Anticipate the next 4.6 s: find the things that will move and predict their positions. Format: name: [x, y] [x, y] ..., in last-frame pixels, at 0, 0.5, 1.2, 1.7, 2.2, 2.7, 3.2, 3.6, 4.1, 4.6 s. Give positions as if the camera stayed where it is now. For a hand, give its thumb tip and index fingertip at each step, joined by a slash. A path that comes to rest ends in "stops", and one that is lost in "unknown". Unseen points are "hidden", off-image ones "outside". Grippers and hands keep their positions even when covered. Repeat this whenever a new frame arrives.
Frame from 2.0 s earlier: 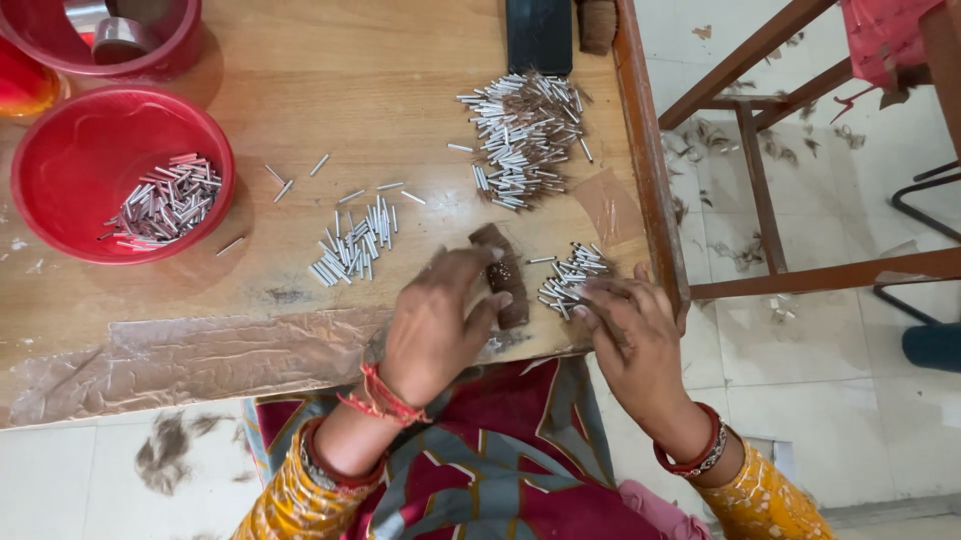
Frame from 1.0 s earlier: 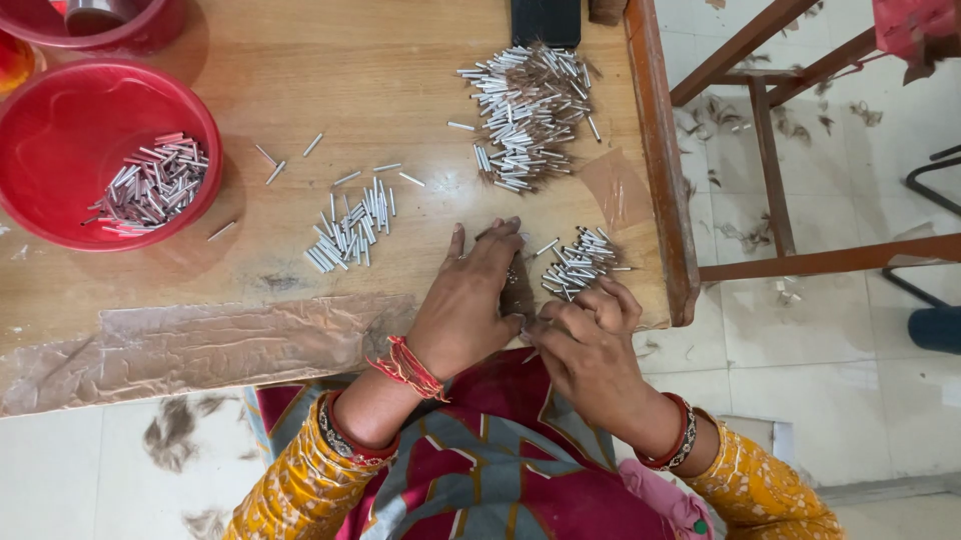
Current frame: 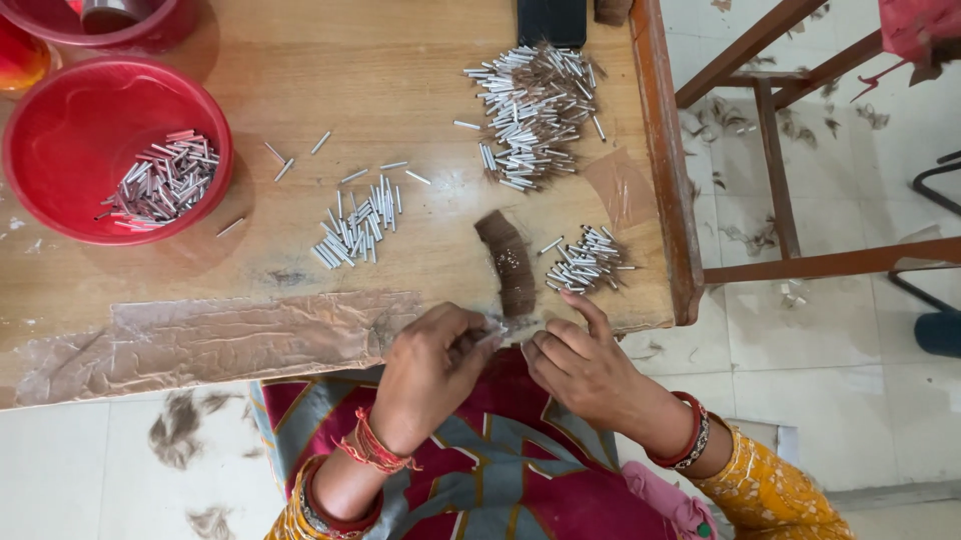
small tuft of brown bristles: [518, 343] [536, 372] hidden hidden [537, 376] [533, 367] [528, 358] hidden hidden hidden
left hand: [487, 341]/[475, 322] [518, 374]/[516, 371] [422, 239]/[413, 238] [408, 215]/[391, 197] [514, 360]/[516, 338] [517, 367]/[515, 359] [511, 357]/[505, 347] [508, 359]/[502, 342] [517, 370]/[510, 361] [492, 342]/[480, 277]
right hand: [534, 369]/[531, 346] [539, 390]/[539, 357] [570, 363]/[562, 345] [567, 367]/[558, 349] [557, 380]/[551, 368] [543, 389]/[540, 371] [552, 371]/[540, 347] [551, 384]/[541, 352] [553, 390]/[541, 367] [582, 333]/[555, 312]

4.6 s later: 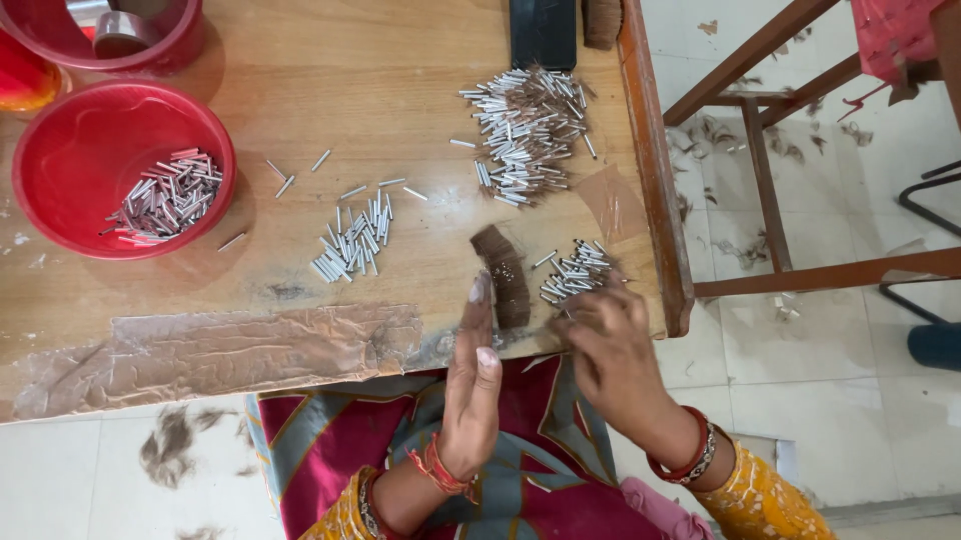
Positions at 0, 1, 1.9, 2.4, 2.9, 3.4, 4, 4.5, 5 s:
small silver metal tube: [414, 193] [414, 193] [414, 193] [414, 193] [414, 193] [422, 199] [521, 356] [536, 393] [525, 368]
small tuft of brown bristles: hidden hidden [517, 351] [523, 374] [531, 387] [533, 379] [534, 370] hidden hidden
left hand: [488, 352]/[477, 288] [513, 322]/[517, 299] [480, 332]/[463, 314] [511, 380]/[509, 375] [525, 387]/[529, 387] [409, 204]/[414, 204] [516, 365]/[518, 339] [520, 380]/[517, 365] [510, 365]/[504, 354]
right hand: [577, 343]/[551, 322] [540, 348]/[530, 337] [542, 373]/[526, 349] [537, 391]/[537, 378] [554, 394]/[540, 374] [564, 375]/[550, 357] [558, 381]/[552, 366] [550, 396]/[550, 383] [547, 378]/[541, 362]

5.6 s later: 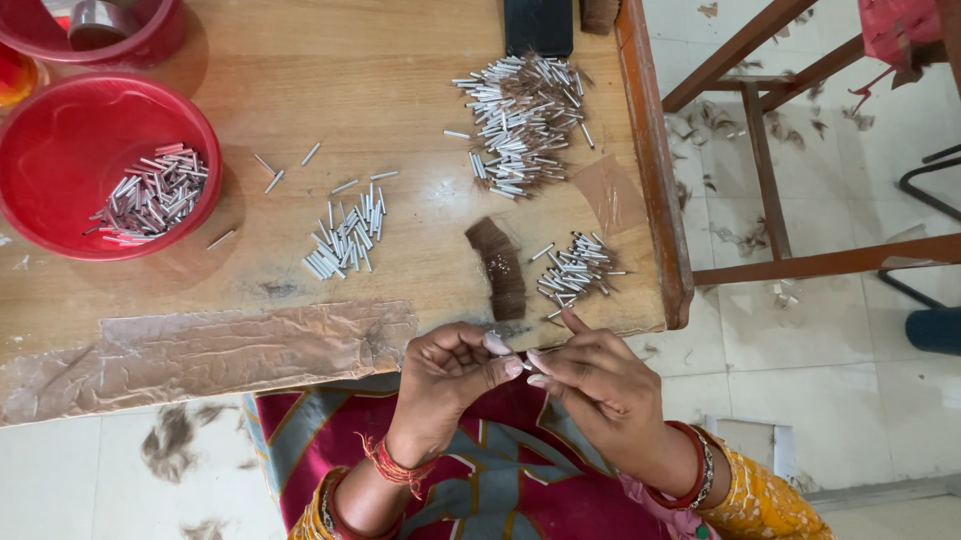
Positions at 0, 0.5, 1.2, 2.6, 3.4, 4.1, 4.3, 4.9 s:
small tuft of brown bristles: hidden hidden hidden hidden [511, 361] [522, 382] stops
left hand: [506, 363]/[500, 348] [514, 374]/[510, 363] [495, 280]/[498, 234] [507, 318]/[517, 244] [503, 372]/[491, 354] [516, 382]/[520, 383] [505, 370]/[508, 373] [386, 208]/[380, 198]
right hand: [555, 382]/[538, 352] [556, 388]/[541, 368] [566, 344]/[532, 325] [535, 355]/[526, 342] [529, 373]/[530, 366] [549, 394]/[529, 373] [557, 385]/[538, 367] [567, 370]/[552, 351]

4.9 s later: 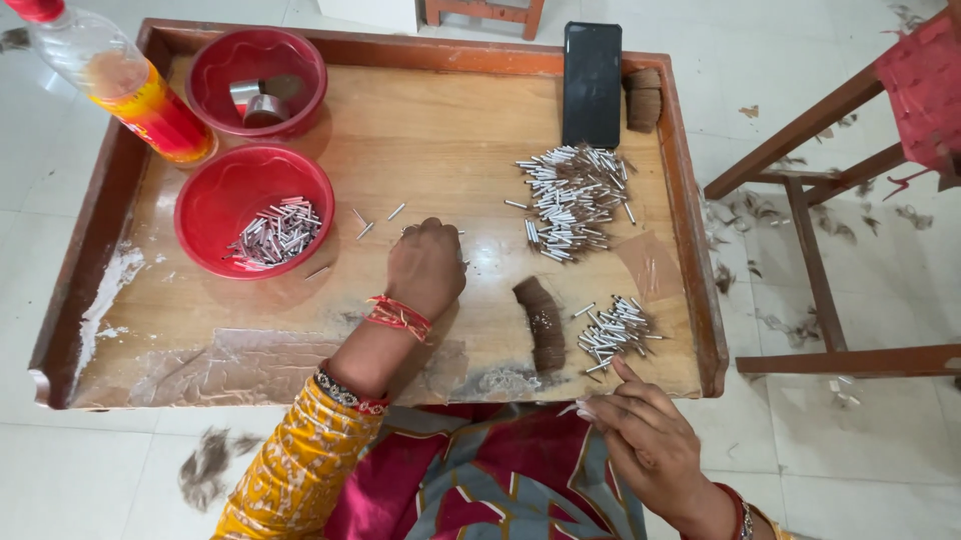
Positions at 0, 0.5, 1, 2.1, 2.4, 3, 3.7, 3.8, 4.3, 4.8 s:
left hand: [449, 260]/[445, 252] [553, 414]/[550, 403] [549, 420]/[549, 410] [549, 414]/[545, 402] [550, 418]/[548, 407] [530, 344]/[526, 292] [548, 369]/[554, 297] [549, 371]/[557, 296] [549, 375]/[555, 302] [533, 360]/[522, 311]
right hand: [603, 420]/[590, 399] [587, 432]/[584, 418] [574, 440]/[573, 422] [578, 432]/[574, 400] [588, 438]/[580, 414] [621, 375]/[602, 350] [582, 399]/[567, 380] [569, 398]/[564, 380] [570, 401]/[562, 391] [567, 409]/[554, 388]

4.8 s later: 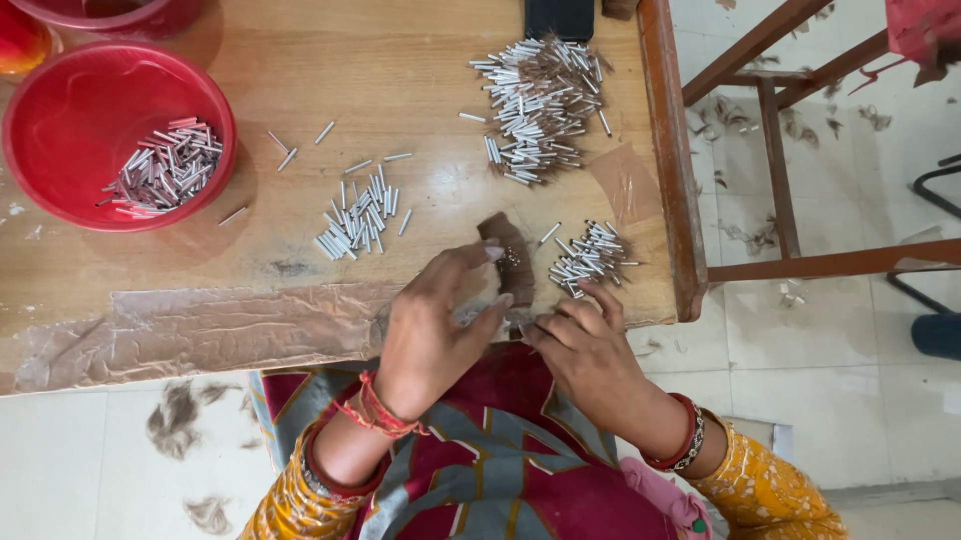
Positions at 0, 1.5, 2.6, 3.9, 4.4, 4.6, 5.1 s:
small silver metal tube: hidden hidden [531, 380] [535, 370] [549, 318] hidden hidden
left hand: [501, 305]/[487, 250] [414, 234]/[410, 223] [516, 368]/[518, 353] [518, 363]/[513, 353] [499, 337]/[502, 317] [462, 315]/[465, 266] [490, 320]/[477, 261]
right hand: [541, 351]/[526, 330] [566, 360]/[556, 338] [546, 386]/[542, 369] [558, 379]/[544, 356] [569, 340]/[565, 311] [572, 306]/[564, 284] [588, 335]/[564, 245]

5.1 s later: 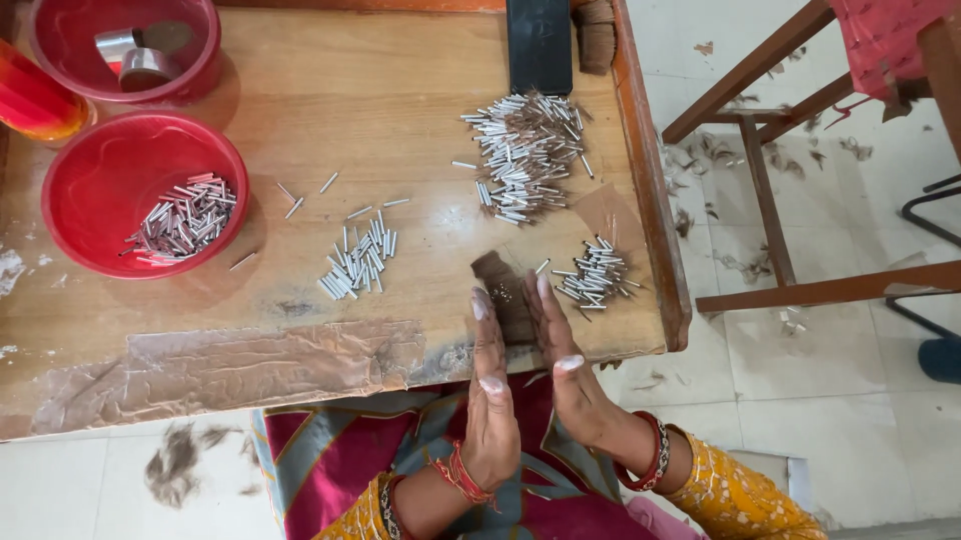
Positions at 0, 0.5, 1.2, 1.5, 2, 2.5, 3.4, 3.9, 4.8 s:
left hand: [480, 349]/[468, 294] [508, 354]/[506, 322] [510, 343]/[505, 326] [506, 358]/[501, 321] [482, 365]/[474, 305] [521, 326]/[486, 242] [519, 350]/[513, 237] [515, 342]/[514, 244] [512, 395]/[511, 392]
right hand: [571, 361]/[548, 277] [532, 348]/[527, 329] [535, 355]/[536, 331] [542, 371]/[546, 358] [581, 374]/[564, 294] [572, 374]/[535, 361] [540, 372]/[525, 359] [539, 378]/[527, 360] [536, 405]/[532, 383]

